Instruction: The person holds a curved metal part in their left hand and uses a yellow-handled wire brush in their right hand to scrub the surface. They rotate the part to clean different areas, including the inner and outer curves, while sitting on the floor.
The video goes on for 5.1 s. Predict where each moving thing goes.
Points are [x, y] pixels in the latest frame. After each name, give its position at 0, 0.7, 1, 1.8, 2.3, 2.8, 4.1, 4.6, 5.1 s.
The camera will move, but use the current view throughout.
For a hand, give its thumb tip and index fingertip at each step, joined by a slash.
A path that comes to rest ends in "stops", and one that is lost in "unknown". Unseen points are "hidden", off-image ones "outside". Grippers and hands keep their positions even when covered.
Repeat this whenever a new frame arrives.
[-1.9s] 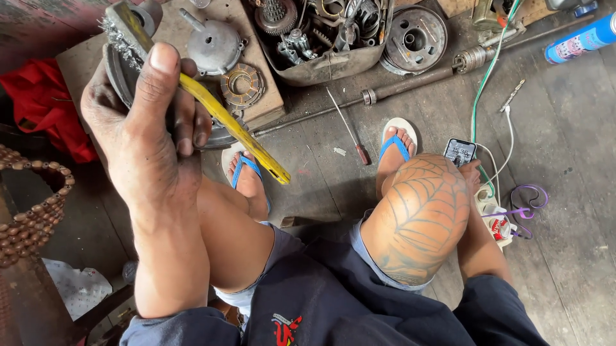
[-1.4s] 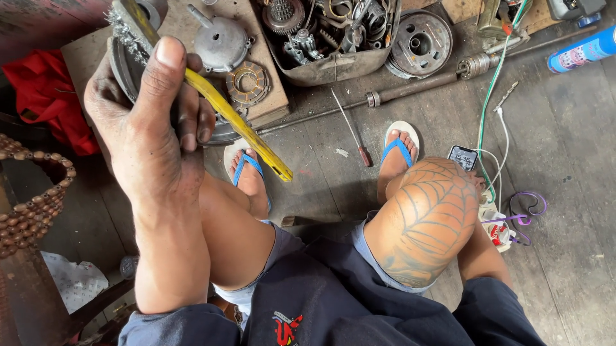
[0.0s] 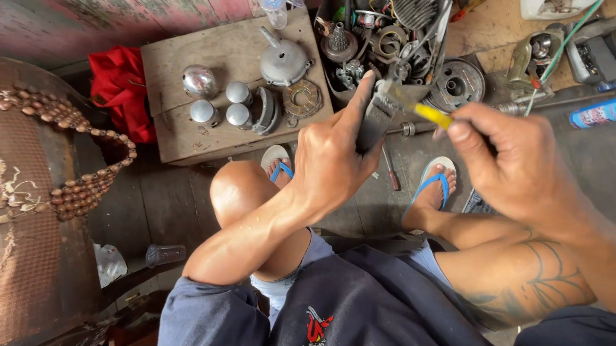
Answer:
curved metal brake shoe: [376, 117] [388, 118] [391, 124] [387, 120] [381, 123] [375, 127] [375, 124] [393, 131] [401, 133]
yellow-handled wire brush: [439, 117] [444, 126] [450, 137] [440, 131] [439, 136] [436, 137] [440, 140] [451, 143] [453, 136]
left hand: [373, 138]/[364, 76] [385, 141]/[380, 72] [387, 148]/[380, 79] [387, 153]/[375, 77] [379, 152]/[370, 82] [372, 148]/[363, 85] [369, 146]/[365, 81] [391, 166]/[385, 88] [395, 158]/[393, 90]
right hand: [453, 128]/[450, 140] [457, 143]/[464, 146] [464, 153]/[470, 153] [453, 146]/[457, 144] [452, 151]/[454, 145] [448, 152]/[455, 157] [450, 158]/[464, 165] [463, 157]/[466, 165] [464, 150]/[470, 153]

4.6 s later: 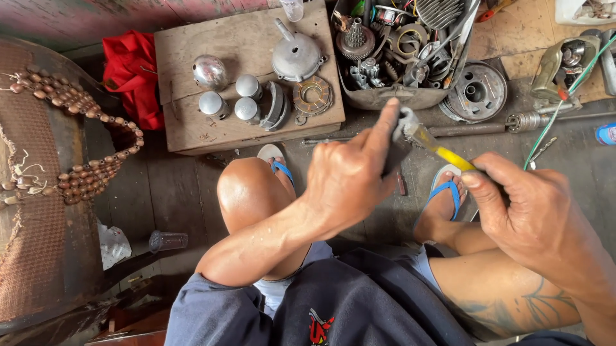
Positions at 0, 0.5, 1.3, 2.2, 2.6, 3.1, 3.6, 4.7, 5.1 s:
curved metal brake shoe: [398, 144] [406, 147] [408, 142] [406, 146] [407, 146] [408, 146] [385, 132] [363, 116] [354, 121]
yellow-handled wire brush: [458, 161] [460, 155] [468, 163] [468, 167] [468, 165] [468, 165] [522, 144] [435, 174] [433, 177]
left hand: [393, 179]/[391, 100] [397, 172]/[400, 102] [397, 173]/[403, 99] [401, 170]/[402, 102] [398, 170]/[404, 104] [399, 170]/[402, 103] [427, 141]/[405, 94] [322, 83]/[380, 102] [305, 89]/[370, 103]
right hand: [469, 178]/[471, 186] [471, 171]/[478, 174] [479, 182]/[489, 193] [479, 184]/[492, 199] [478, 180]/[497, 203] [482, 183]/[498, 201] [535, 154]/[522, 175] [442, 188]/[459, 206] [434, 191]/[444, 208]

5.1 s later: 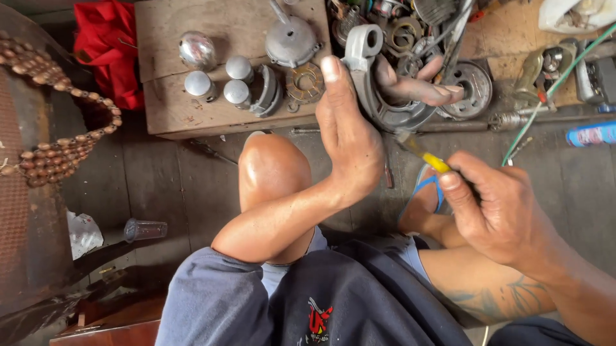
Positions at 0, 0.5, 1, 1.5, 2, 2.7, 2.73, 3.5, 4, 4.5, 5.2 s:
curved metal brake shoe: [373, 101] [384, 160] [378, 182] [380, 183] [384, 171] [408, 181] [410, 181] [419, 172] [433, 178] [436, 181] [420, 178]
yellow-handled wire brush: [441, 166] [455, 158] [440, 163] [426, 186] [434, 168] [429, 203] [429, 207] [440, 193] [438, 206] stops
left hand: [325, 63]/[391, 83] [294, 135]/[359, 163] [290, 179]/[356, 177] [290, 188]/[358, 180] [318, 180]/[368, 172] [347, 224]/[387, 188] [351, 222]/[390, 188] [349, 214]/[395, 185] [391, 193]/[423, 172] [392, 200]/[421, 180] [368, 192]/[403, 180]
right hand: [443, 180]/[448, 198] [462, 166]/[470, 194] [444, 174]/[450, 200] [432, 200]/[436, 199] [442, 179]/[434, 206] [439, 215]/[449, 231] [440, 220]/[449, 233] [452, 205]/[450, 221] [453, 219]/[442, 224] [450, 224]/[432, 214] [450, 220]/[429, 210]

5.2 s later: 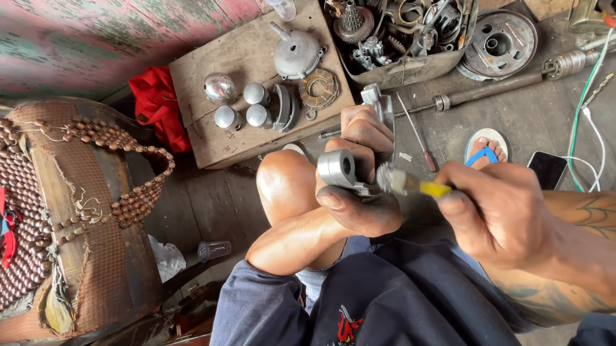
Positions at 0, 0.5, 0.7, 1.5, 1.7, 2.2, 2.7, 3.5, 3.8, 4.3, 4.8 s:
curved metal brake shoe: [380, 171] [369, 179] [372, 184] [366, 204] [366, 205] [368, 206] [377, 190] [404, 151] [397, 146] [381, 160] [380, 162]
yellow-handled wire brush: [438, 190] [425, 179] [432, 170] [450, 156] [443, 171] [451, 193] [447, 174] [432, 196] [440, 181] [447, 167] [441, 166]
left hand: [322, 195]/[372, 175] [293, 226]/[347, 184] [293, 228]/[345, 197] [260, 221]/[328, 209] [265, 224]/[331, 211] [269, 235]/[336, 223] [294, 222]/[348, 201] [343, 159]/[383, 157] [325, 162]/[372, 154] [308, 173]/[359, 165] [306, 174]/[353, 166]
right hand: [446, 204]/[437, 195] [432, 191]/[429, 189] [440, 178]/[447, 181] [455, 178]/[460, 173] [448, 186]/[468, 182] [458, 205]/[477, 207] [453, 189]/[461, 199] [441, 208]/[442, 208] [448, 191]/[441, 191] [450, 178]/[462, 194] [442, 179]/[447, 191]

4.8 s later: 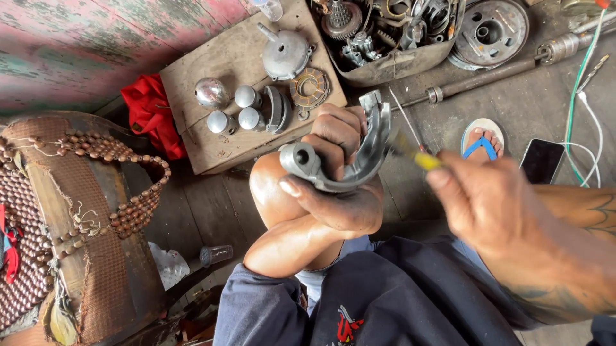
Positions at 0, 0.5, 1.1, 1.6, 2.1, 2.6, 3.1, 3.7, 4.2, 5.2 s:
curved metal brake shoe: [362, 167] [380, 154] [355, 167] [352, 167] [362, 166] [366, 159] [352, 176] [372, 163] [349, 182] [367, 173]
yellow-handled wire brush: [430, 163] [410, 192] [438, 146] [438, 144] [433, 152] [411, 198] [455, 149] [421, 196] [447, 139] [504, 110]
left hand: [286, 184]/[336, 172] [304, 164]/[351, 160] [273, 168]/[327, 170] [267, 166]/[325, 169] [280, 164]/[335, 170] [279, 161]/[335, 164] [282, 180]/[319, 174] [301, 172]/[354, 170] [253, 180]/[315, 187] [282, 123]/[332, 162]
right hand: [432, 178]/[439, 189] [421, 208]/[438, 213] [441, 161]/[451, 175] [443, 159]/[461, 176] [437, 170]/[443, 181] [417, 213]/[432, 219] [461, 164]/[472, 183] [427, 210]/[428, 208] [450, 151]/[470, 185] [433, 173]/[472, 141]

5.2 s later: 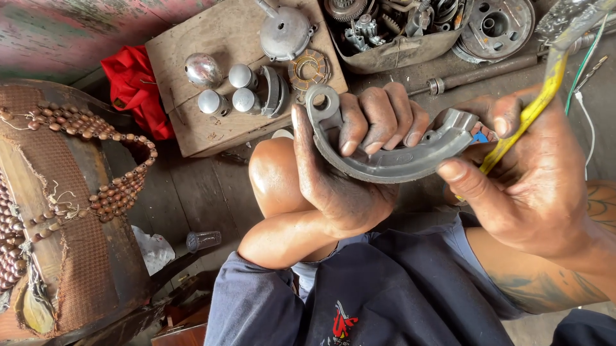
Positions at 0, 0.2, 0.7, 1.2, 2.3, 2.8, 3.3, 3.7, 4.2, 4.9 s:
curved metal brake shoe: [383, 167] [387, 159] [447, 142] [462, 151] [420, 111] [420, 115] [419, 109] [418, 110] [415, 108] [407, 106]
yellow-handled wire brush: [535, 106] [546, 97] [600, 62] [545, 74] [455, 157] [512, 124] [441, 186] [447, 180] [445, 188] [440, 185]
left hand: [296, 106]/[349, 154] [301, 92]/[347, 142] [374, 77]/[400, 36] [466, 191]/[466, 133] [393, 102]/[439, 129] [393, 113]/[431, 142] [392, 106]/[430, 133] [394, 105]/[426, 137] [390, 104]/[425, 127] [382, 101]/[412, 126]
right hand: [449, 170]/[496, 137] [472, 142]/[506, 130] [550, 99]/[571, 93] [518, 82]/[527, 109] [467, 178]/[480, 180] [510, 140]/[530, 173] [453, 198]/[472, 200] [460, 187]/[480, 188] [461, 197]/[481, 196] [450, 190]/[473, 191]

